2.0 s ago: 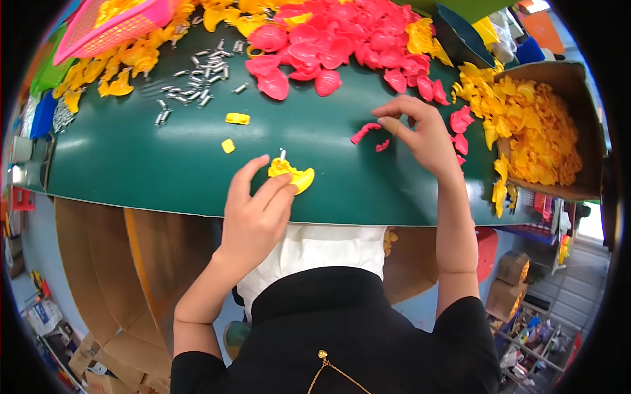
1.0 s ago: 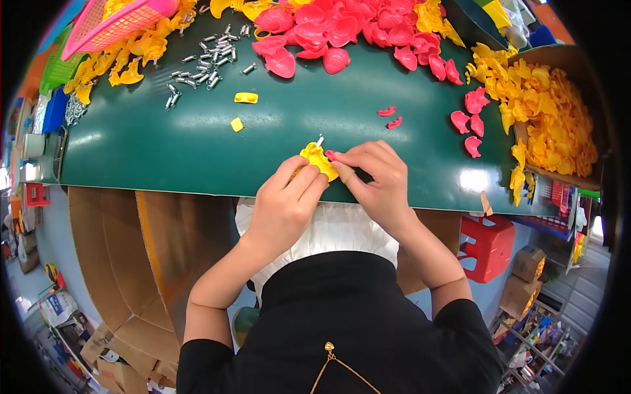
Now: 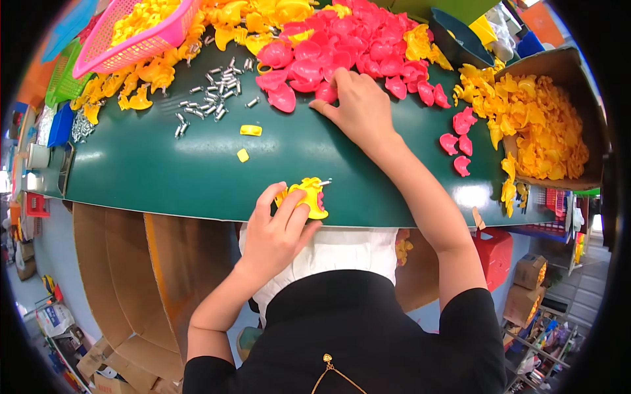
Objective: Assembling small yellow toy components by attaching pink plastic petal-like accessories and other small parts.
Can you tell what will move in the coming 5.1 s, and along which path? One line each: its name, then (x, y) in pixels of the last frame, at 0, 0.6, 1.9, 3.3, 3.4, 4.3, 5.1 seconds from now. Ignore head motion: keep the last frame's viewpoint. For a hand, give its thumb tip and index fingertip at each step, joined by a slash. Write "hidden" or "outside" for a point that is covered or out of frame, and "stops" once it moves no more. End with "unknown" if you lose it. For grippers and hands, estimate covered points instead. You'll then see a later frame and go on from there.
yellow toy half with metal spring: (309, 198) (298, 197) (360, 194) (362, 195) (361, 198) (361, 194) (322, 208)
small pink ridged strip: (320, 201) (309, 213) (373, 212) (362, 178) (358, 182) (359, 190) (315, 205)
pink petal-shaped shell: (326, 92) (323, 157) (379, 178) (359, 205) (360, 211) (383, 214) hidden
yellow toy half: hidden hidden hidden (416, 165) (414, 164) (375, 200) (327, 191)
left hand: (305, 221)/(304, 207) (299, 214)/(299, 200) (358, 204)/(351, 169) (348, 203)/(359, 168) (351, 216)/(357, 166) (365, 216)/(355, 165) (322, 218)/(310, 190)
right hand: (322, 100)/(338, 85) (328, 151)/(327, 143) (382, 191)/(381, 170) (430, 182)/(439, 159) (422, 181)/(435, 158) (358, 229)/(372, 176) (330, 221)/(335, 175)

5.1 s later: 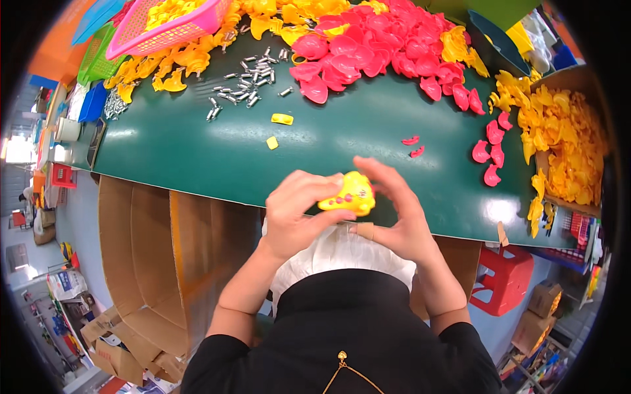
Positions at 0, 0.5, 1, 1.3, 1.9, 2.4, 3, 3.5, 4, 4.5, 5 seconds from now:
yellow toy half with metal spring: (347, 204) (377, 173) (366, 156) (339, 166) (448, 259) hidden hidden hidden hidden hidden hidden
small pink ridged strip: (341, 200) (383, 174) (371, 152) (334, 168) hidden hidden hidden hidden hidden hidden hidden
yellow toy half: (355, 187) (371, 183) (360, 166) (343, 177) (452, 265) hidden hidden hidden hidden hidden hidden
yellow plastic ring: (298, 58) (295, 60) (343, 173) hidden hidden hidden hidden hidden hidden hidden hidden
pink petal-shaped shell: (314, 90) (314, 90) (314, 90) (314, 90) (314, 90) (355, 101) (331, 151) (366, 126) stops
pink petal-shaped shell: (305, 71) (305, 71) (305, 71) (305, 71) (305, 71) (328, 102) (314, 96) (311, 100) stops
small pink ridged strip: hidden hidden hidden hidden hidden hidden hidden (375, 146) (365, 180) (361, 177) (360, 175)
left hand: (346, 214)/(337, 184) (288, 66)/(290, 58) (339, 183)/(338, 143) (329, 186)/(333, 154) (295, 89)/(293, 77) (347, 86)/(339, 88) (321, 168)/(323, 160) (301, 127)/(305, 115) (317, 73)/(316, 61) (229, 53)/(224, 44) (215, 52)/(223, 48)
right hand: (354, 218)/(364, 172) (364, 203)/(378, 163) (359, 188)/(366, 142) (347, 191)/(343, 154) (448, 269)/(451, 241) (409, 183)/(405, 167) (329, 103)/(330, 97) (384, 152)/(382, 144) (371, 185)/(370, 178) (367, 182)/(365, 176) (367, 181)/(365, 174)

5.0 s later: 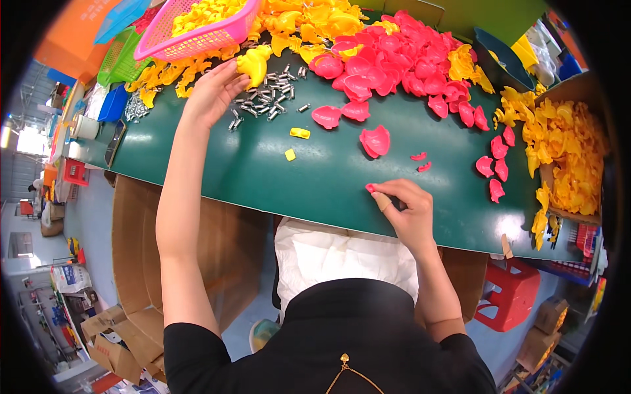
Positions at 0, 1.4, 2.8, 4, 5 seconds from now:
pink petal-shaped shell: (326, 117) (326, 117) (338, 174) (337, 175) (396, 219)
small pink ridged strip: (371, 187) (356, 175) (347, 200) (341, 201) (406, 205)
yellow toy half with metal spring: (253, 65) (343, 178) (330, 179) (325, 178) (400, 221)
left hand: (238, 66)/(245, 63) (336, 205)/(349, 188) (336, 208)/(340, 188) (336, 208)/(334, 189) (377, 204)/(395, 194)
right hand: (377, 194)/(375, 187) (363, 189)/(362, 179) (345, 173)/(349, 166) (346, 187)/(343, 170) (525, 161)/(539, 159)

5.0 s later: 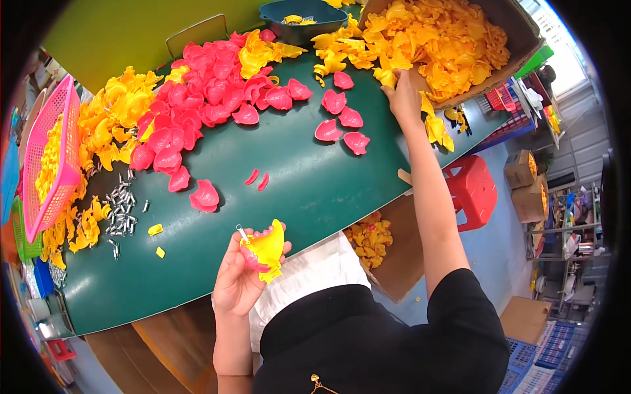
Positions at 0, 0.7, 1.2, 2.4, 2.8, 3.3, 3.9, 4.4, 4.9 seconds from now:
pink petal-shaped shell: (251, 258) (249, 264) (256, 264) hidden (271, 252) hidden hidden hidden hidden
pink petal-shaped shell: (178, 179) (178, 179) (178, 179) (178, 179) (178, 179) (178, 179) (192, 188) (186, 199) (186, 199)
small pink ridged strip: (264, 231) hidden hidden (261, 242) (262, 246) (263, 251) (286, 216) (279, 221) (277, 197)
yellow toy half with metal spring: (269, 248) (262, 249) (261, 247) (264, 249) (266, 262) (267, 257) (280, 214) (275, 218) (270, 205)
yellow toy half: (388, 77) (326, 192) (304, 193) (278, 246) (266, 240) (267, 243) (282, 226) (278, 229) (272, 217)
yellow plastic ring: hidden hidden hidden hidden hidden hidden (145, 144) (144, 142) (242, 237)
bunch of pink shells: hidden hidden hidden (164, 161) (164, 161) (164, 161) (176, 173) (171, 180) (171, 180)
left hand: (235, 253)/(251, 228) (232, 263)/(260, 224) (244, 268)/(253, 217) (271, 267)/(248, 220) (276, 277)/(252, 234) (273, 269)/(251, 248) (163, 172)/(167, 153) (145, 148)/(143, 140) (248, 247)/(230, 225)
right hand: (382, 86)/(396, 74) (336, 180)/(327, 173) (309, 197)/(305, 180) (281, 275)/(267, 229) (284, 275)/(270, 227) (275, 271)/(257, 223) (281, 244)/(276, 207) (279, 250)/(270, 212) (271, 236)/(265, 189)

